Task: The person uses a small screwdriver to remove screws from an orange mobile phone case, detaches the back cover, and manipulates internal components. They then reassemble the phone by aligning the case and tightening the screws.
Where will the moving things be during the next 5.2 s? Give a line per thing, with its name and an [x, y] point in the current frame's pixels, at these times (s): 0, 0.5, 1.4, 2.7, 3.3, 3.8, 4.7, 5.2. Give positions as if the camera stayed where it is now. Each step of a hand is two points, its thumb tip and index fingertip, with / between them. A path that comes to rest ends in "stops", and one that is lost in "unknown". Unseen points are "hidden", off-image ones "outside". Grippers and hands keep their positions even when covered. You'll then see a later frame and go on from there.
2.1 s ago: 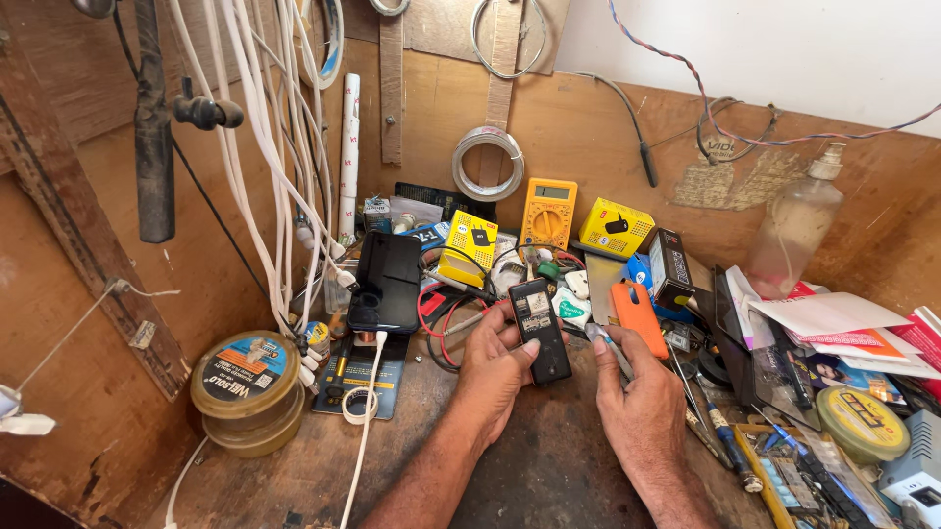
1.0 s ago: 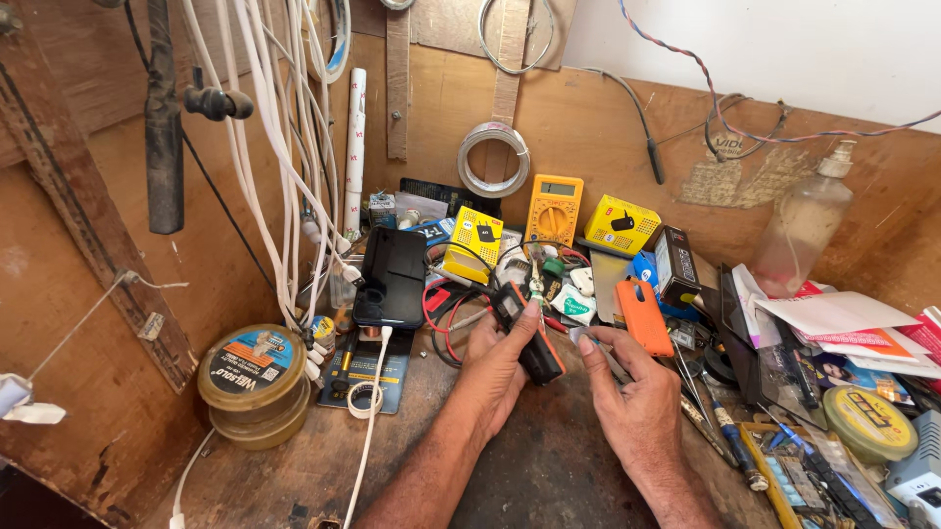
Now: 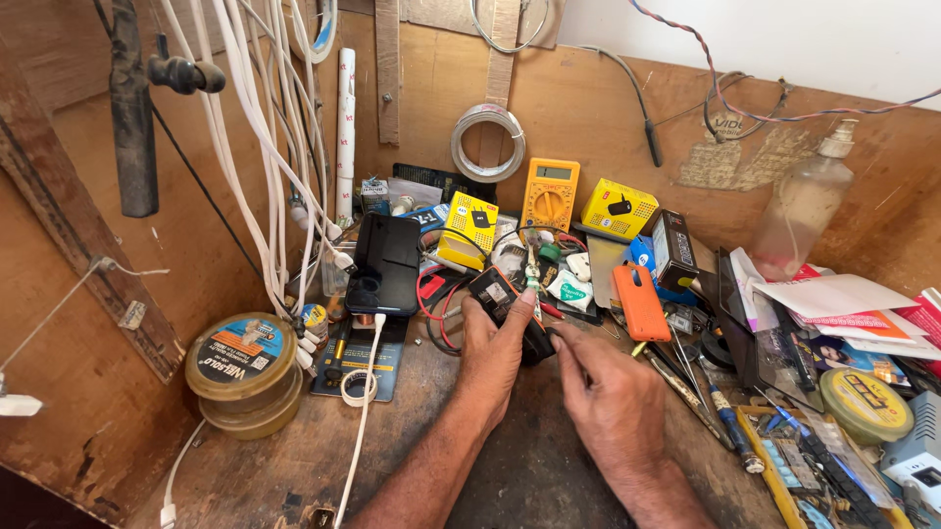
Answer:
orange and black mobile phone: [510, 314] [512, 316] [519, 320] [573, 340] [565, 300] [532, 291] stops
flat metal pry tool with blue label: [570, 353] [584, 354] [577, 350] [630, 343] [647, 331] [593, 338] [586, 348] [584, 332]
left hand: [527, 295]/[507, 291] [527, 295]/[508, 285] [527, 297]/[517, 287] [552, 309]/[572, 320] [568, 318]/[553, 290] [549, 299]/[502, 249] [551, 298]/[504, 258] [552, 300]/[502, 257]
right hand: [557, 345]/[562, 327] [560, 339]/[563, 325] [555, 338]/[559, 318] [614, 345]/[620, 318] [618, 321]/[656, 288] [578, 331]/[582, 317] [572, 334]/[578, 320] [574, 336]/[574, 323]

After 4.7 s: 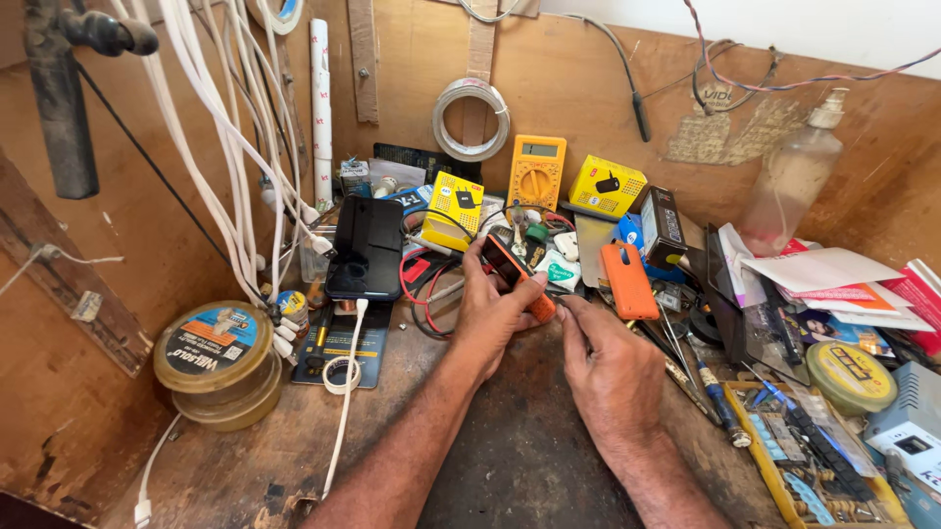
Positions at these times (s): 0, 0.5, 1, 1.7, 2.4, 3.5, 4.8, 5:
flat metal pry tool with blue label: [578, 329] [575, 313] [583, 323] [584, 312] [579, 315] [565, 310] [573, 325] [574, 317]
left hand: [541, 279]/[493, 239] [543, 281]/[490, 238] [530, 268]/[492, 234] [532, 268]/[492, 232] [534, 272]/[497, 229] [540, 275]/[505, 229] stops

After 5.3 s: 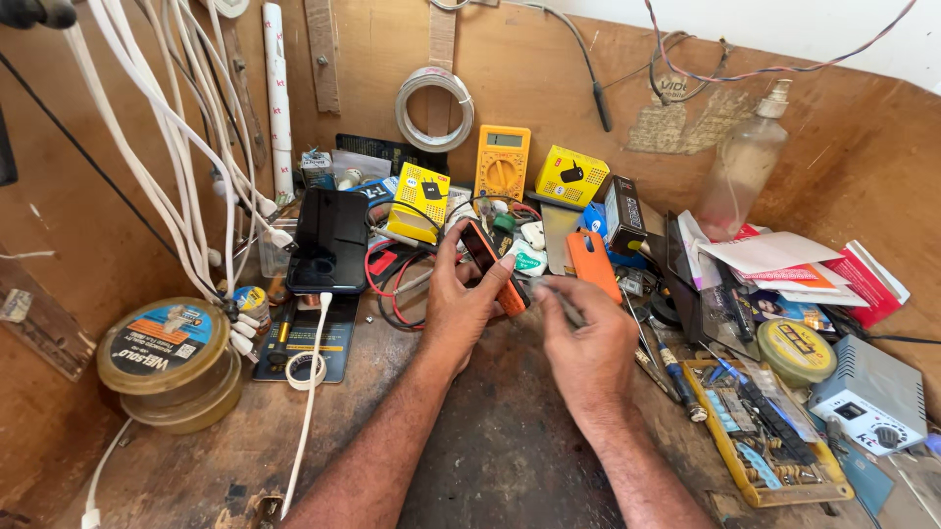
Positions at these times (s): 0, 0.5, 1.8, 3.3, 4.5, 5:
orange and black mobile phone: [494, 267] [560, 304] [791, 391] [515, 279] [506, 289] [510, 293]
flat metal pry tool with blue label: [560, 304] [691, 301] outside [567, 266] [531, 282] [530, 294]
left hand: [508, 263]/[468, 222] [578, 299]/[552, 240] [825, 395]/[774, 326] [505, 252]/[496, 230] [494, 254]/[493, 239] [495, 254]/[494, 240]
right hand: [542, 294]/[549, 283] [654, 292]/[686, 294] [925, 390]/outside [561, 267]/[562, 260] [518, 278]/[523, 266] [518, 279]/[520, 283]

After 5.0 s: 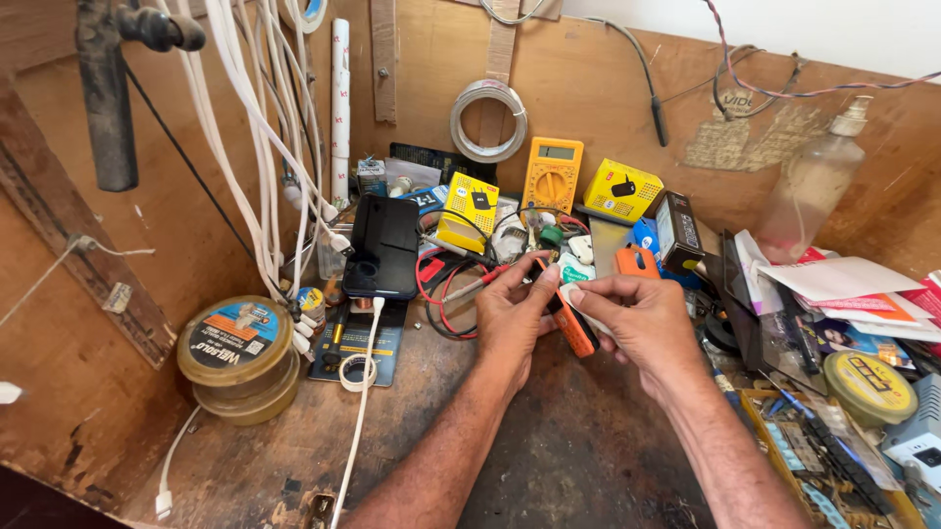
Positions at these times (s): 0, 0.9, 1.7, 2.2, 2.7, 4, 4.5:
orange and black mobile phone: [566, 310] [558, 298] [560, 283] [548, 285] stops
flat metal pry tool with blue label: [588, 313] [621, 304] [622, 315] [629, 310] [611, 311] [608, 313] [616, 312]
left hand: [552, 269]/[551, 253] [530, 261]/[533, 249] [569, 265]/[550, 250] [554, 262]/[546, 251] [550, 265]/[520, 243] [561, 279]/[521, 240] [566, 279]/[525, 226]
right hand: [576, 296]/[577, 300] [620, 291]/[621, 287] [585, 315]/[609, 291] [597, 303]/[615, 295] [591, 307]/[593, 291] [597, 318]/[595, 307] [604, 308]/[605, 289]

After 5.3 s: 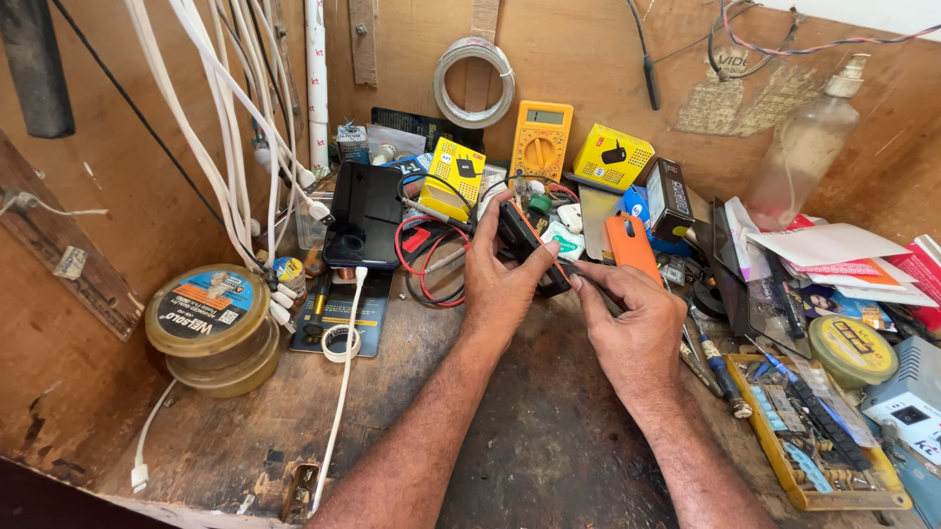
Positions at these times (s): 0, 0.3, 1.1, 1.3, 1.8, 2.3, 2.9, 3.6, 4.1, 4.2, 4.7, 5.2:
orange and black mobile phone: [531, 247] [532, 247] [530, 247] [540, 247] [543, 261] stops
flat metal pry tool with blue label: [595, 288] [596, 293] [594, 285] [602, 267] [609, 288] [611, 289] [610, 310] [575, 255] [574, 262] [575, 265] [569, 250] [565, 252]
left hand: [555, 248]/[515, 191] [556, 247]/[515, 192] [553, 245]/[506, 191] [557, 248]/[509, 193] [565, 261]/[524, 210] [567, 268]/[521, 213] [570, 278]/[522, 206] [576, 278]/[525, 204] [576, 277]/[530, 205] stops
right hand: [578, 282]/[582, 265] [577, 282]/[581, 263] [577, 280]/[582, 265] [592, 267]/[598, 251] [582, 278]/[578, 277] [583, 275]/[578, 274] [593, 277]/[587, 275] [569, 244]/[572, 234] [569, 247]/[572, 232] [568, 246]/[571, 234] [565, 246]/[572, 232] [565, 253]/[564, 236]

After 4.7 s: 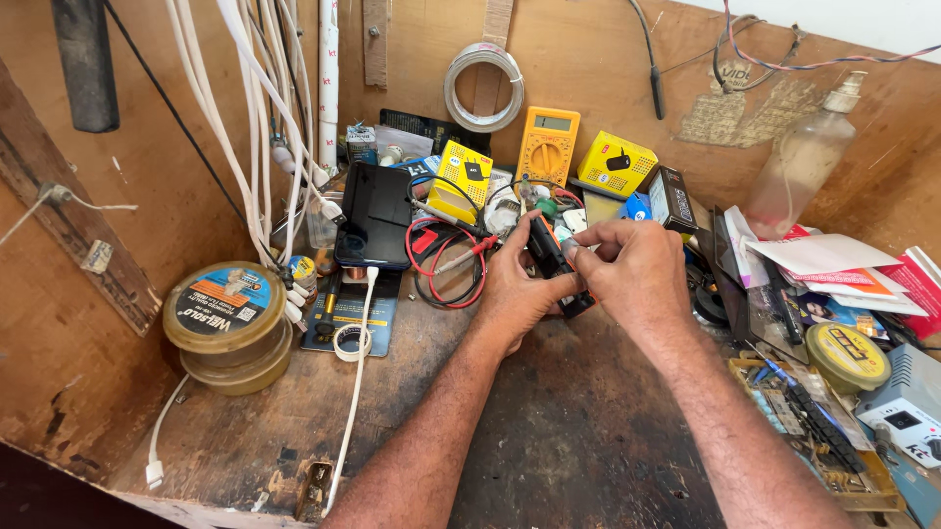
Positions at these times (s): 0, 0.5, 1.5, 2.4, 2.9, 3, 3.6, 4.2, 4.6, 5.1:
flat metal pry tool with blue label: [579, 256] [576, 258] [593, 286] [576, 261] [566, 247] [590, 284] [567, 239] [596, 267] [616, 286] [620, 274]
left hand: [586, 281]/[546, 210] [581, 282]/[545, 213] [583, 288]/[543, 207] [579, 277]/[548, 209] [584, 283]/[543, 211] [586, 286]/[544, 215] [584, 288]/[546, 210] [569, 274]/[529, 206] stops
right hand: [575, 251]/[582, 238] [576, 258]/[574, 242] [569, 242]/[579, 231] [560, 249]/[564, 244] [567, 242]/[565, 234] [565, 238]/[572, 232] [562, 241]/[563, 226] [594, 275]/[595, 295] [568, 291]/[577, 288] [574, 292]/[600, 296]

